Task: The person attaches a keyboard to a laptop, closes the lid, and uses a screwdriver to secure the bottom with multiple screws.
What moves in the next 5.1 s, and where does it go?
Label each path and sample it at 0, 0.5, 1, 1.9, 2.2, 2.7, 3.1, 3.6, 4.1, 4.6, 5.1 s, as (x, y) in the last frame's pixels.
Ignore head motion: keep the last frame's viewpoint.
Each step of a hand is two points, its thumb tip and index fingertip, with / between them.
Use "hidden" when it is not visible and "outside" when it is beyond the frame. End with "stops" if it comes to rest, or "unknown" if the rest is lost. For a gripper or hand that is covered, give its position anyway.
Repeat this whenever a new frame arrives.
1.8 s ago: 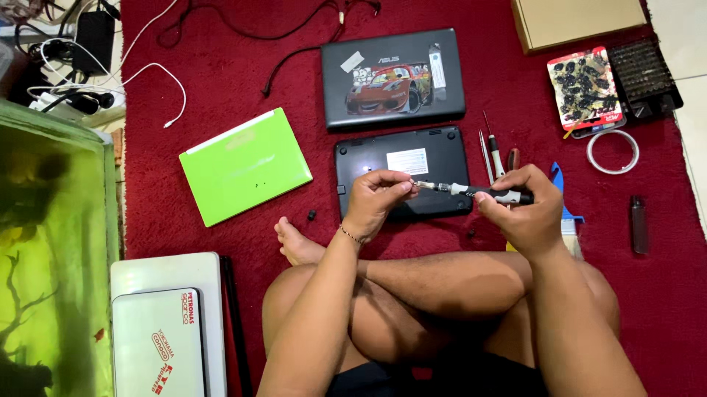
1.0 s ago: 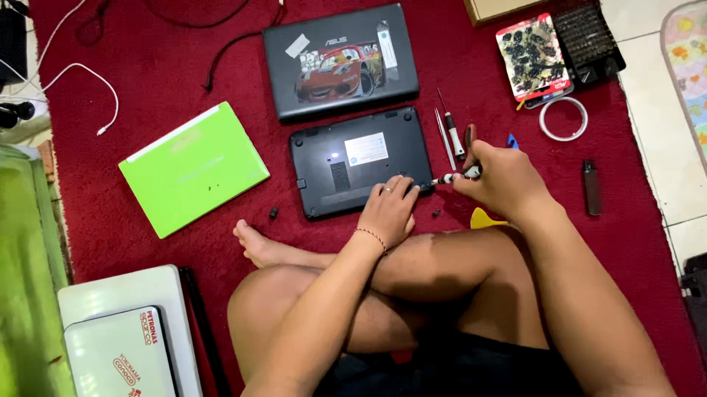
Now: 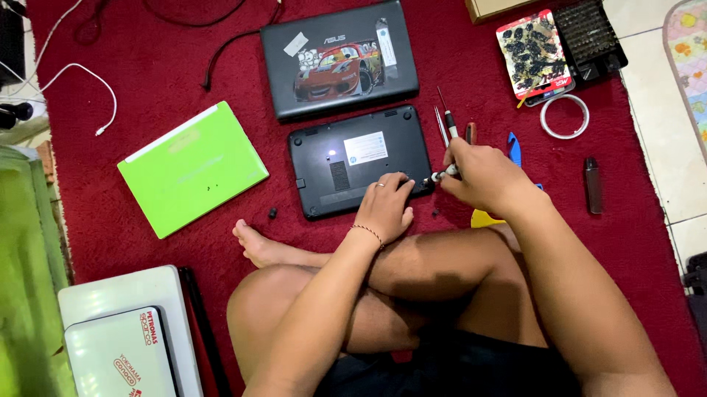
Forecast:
black and white screwdriver: (447, 172) (445, 175) (430, 173) (428, 171) (421, 173) (423, 179) (431, 171) (425, 177) (440, 172) (447, 147) (427, 179)
small black rubber foot: (273, 213) (273, 213) (273, 213) (273, 213) (273, 213) (273, 213) (273, 213) (273, 213) (273, 213) (303, 202) (338, 190)
left hand: (408, 211)/(412, 184) (429, 196)/(424, 152) (431, 177)/(437, 148) (430, 182)/(440, 134) (433, 184)/(439, 133) (441, 191)/(441, 134) (431, 185)/(440, 132) (433, 195)/(428, 131) (423, 198)/(417, 147) (281, 199)/(270, 195) (275, 223)/(277, 215)
right hand: (445, 179)/(451, 164) (437, 173)/(454, 166) (428, 168)/(448, 166) (434, 172)/(455, 168) (437, 167)/(460, 168) (432, 169)/(455, 170) (442, 171)/(462, 170) (441, 175)/(456, 170) (445, 169)/(465, 172) (443, 142)/(466, 147) (425, 181)/(444, 173)

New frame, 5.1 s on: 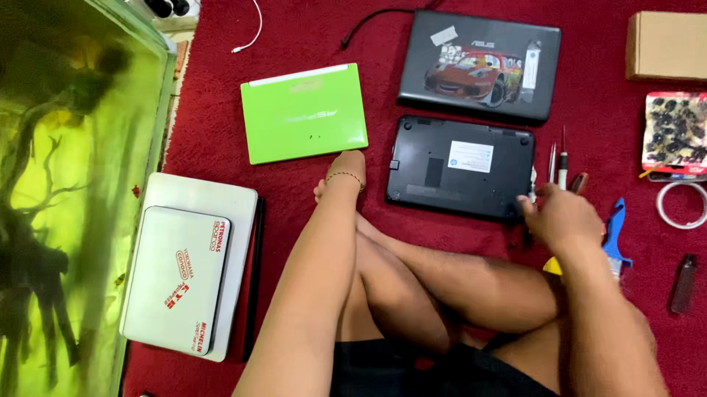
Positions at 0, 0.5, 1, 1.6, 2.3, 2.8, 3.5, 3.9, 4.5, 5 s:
black and white screwdriver: (531, 201) (557, 195) (557, 195) (557, 195) (557, 195) (557, 195) (557, 195) (557, 195) (536, 208) (494, 140)
small black rubber foot: (441, 177) (485, 178) hidden hidden hidden hidden hidden hidden hidden hidden
left hand: (353, 187)/(356, 180) (475, 188)/(475, 178) (416, 186)/(410, 182) (390, 192)/(392, 189) (384, 189)/(387, 184) (390, 192)/(392, 186) (397, 199)/(384, 188) (396, 198)/(382, 186) (411, 190)/(386, 173) (307, 132)/(306, 124)
right hand: (521, 203)/(540, 203) (487, 191)/(488, 181) (529, 203)/(525, 201) (515, 210)/(520, 202) (510, 211)/(514, 208) (511, 211)/(519, 208) (508, 212)/(529, 211) (505, 212)/(524, 212) (532, 197)/(544, 194) (514, 160)/(516, 150)

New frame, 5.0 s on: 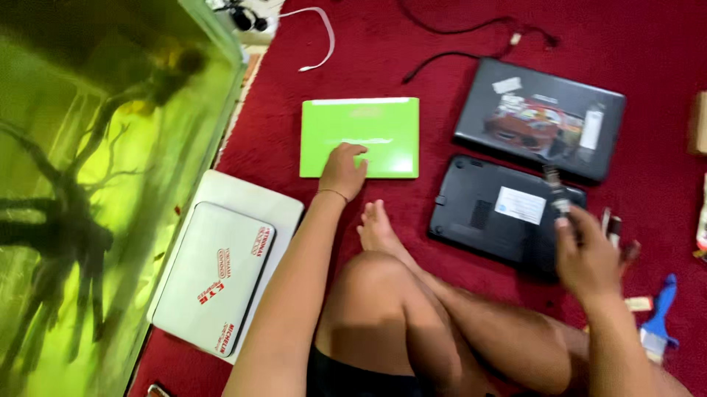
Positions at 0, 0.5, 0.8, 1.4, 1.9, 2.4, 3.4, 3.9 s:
black and white screwdriver: (562, 205) (404, 171) (482, 201) (656, 248) (655, 246) (650, 249) (653, 254) (587, 224)
left hand: (364, 159)/(365, 150) (373, 165)/(372, 164) (386, 163)/(385, 160) (547, 200)/(543, 197) (550, 204)/(549, 199) (551, 210)/(551, 206) (552, 216)/(549, 207) (461, 222)/(436, 192)
right hand: (569, 223)/(570, 214) (417, 187)/(421, 175) (492, 215)/(502, 207) (639, 253)/(661, 259) (632, 251)/(655, 258) (628, 255)/(653, 261) (631, 260)/(658, 264) (573, 220)/(581, 222)

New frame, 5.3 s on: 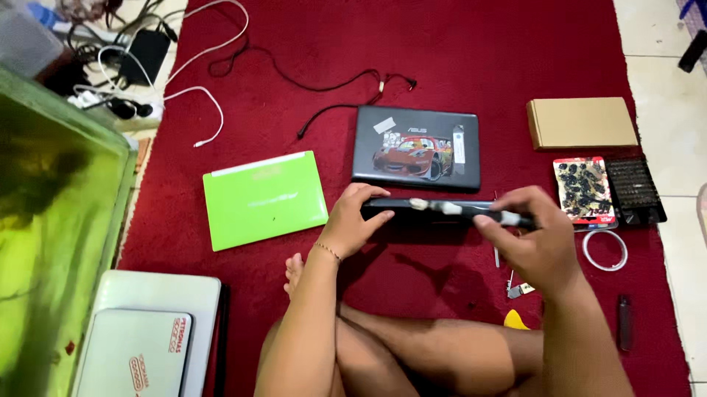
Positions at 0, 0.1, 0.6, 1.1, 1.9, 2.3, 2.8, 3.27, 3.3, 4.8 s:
black and white screwdriver: (473, 212) (451, 208) (408, 193) (408, 194) (373, 195) (373, 193) (373, 190) (371, 190) (369, 191) (380, 182)
small black laptop with white label: (436, 214) (432, 214) (410, 211) (410, 213) (415, 215) (418, 214) (419, 213) stops
right hand: (487, 216)/(507, 201) (459, 216)/(468, 205) (409, 195)/(421, 183) (411, 194)/(424, 180) (372, 184)/(396, 174) (378, 191)/(395, 165) (378, 177)/(401, 166) (374, 179)/(397, 165) (375, 173)/(399, 166) (379, 187)/(393, 170)

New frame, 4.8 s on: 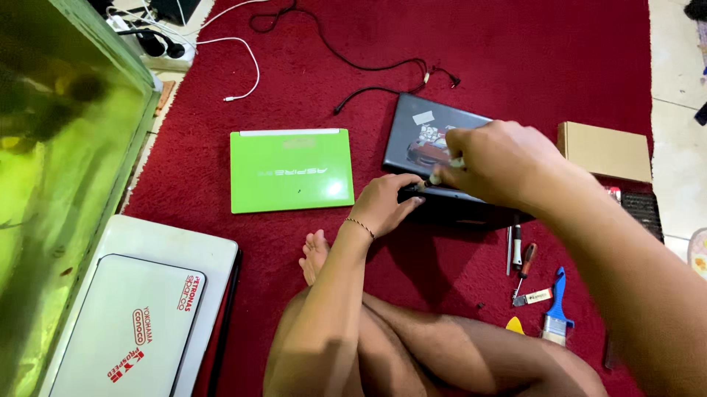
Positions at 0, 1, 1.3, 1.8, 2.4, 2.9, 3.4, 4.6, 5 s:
black and white screwdriver: (444, 172) (481, 137) (480, 140) (499, 157) (480, 173) (482, 174) (483, 176) (513, 162) (549, 187)
small black laptop with white label: (462, 208) (465, 209) (465, 209) (465, 209) (465, 209) (465, 209) (465, 209) (472, 207) (478, 208)
left hand: (420, 200)/(424, 182) (285, 196)/(289, 189) (295, 191)/(294, 193) (370, 155)/(368, 155) (413, 160)/(414, 159) (414, 161)/(416, 161) (416, 162)/(417, 161) (449, 210)/(450, 191) (459, 208)/(453, 192)
right hand: (446, 177)/(457, 163) (491, 140)/(488, 138) (491, 139)/(486, 138) (493, 147)/(498, 149) (479, 169)/(491, 168) (479, 172)/(489, 173) (480, 173)/(493, 171) (521, 159)/(530, 162) (559, 185)/(574, 181)

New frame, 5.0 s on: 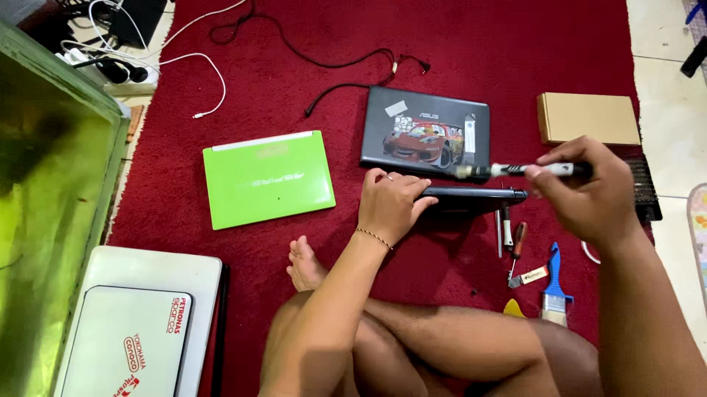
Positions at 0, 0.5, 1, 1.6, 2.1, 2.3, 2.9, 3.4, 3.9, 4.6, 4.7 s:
black and white screwdriver: (519, 171) (484, 180) (476, 178) (452, 174) (451, 170) (448, 171) (445, 176) (448, 170) (450, 169) (486, 130) (494, 126)
left hand: (436, 201)/(428, 185) (435, 199)/(428, 183) (435, 199)/(428, 184) (434, 199)/(427, 185) (429, 196)/(427, 181) (429, 197)/(427, 180) (429, 196)/(426, 180) (429, 196)/(426, 180) (429, 196)/(426, 181) (416, 187)/(410, 170) (393, 178)/(384, 165)
right hand: (529, 168)/(544, 162) (489, 180)/(504, 171) (481, 178)/(497, 166) (441, 174)/(474, 157) (445, 187)/(464, 154) (444, 184)/(466, 157) (458, 164)/(480, 157) (452, 169)/(471, 159) (436, 183)/(456, 154) (493, 128)/(490, 126) (503, 124)/(497, 128)

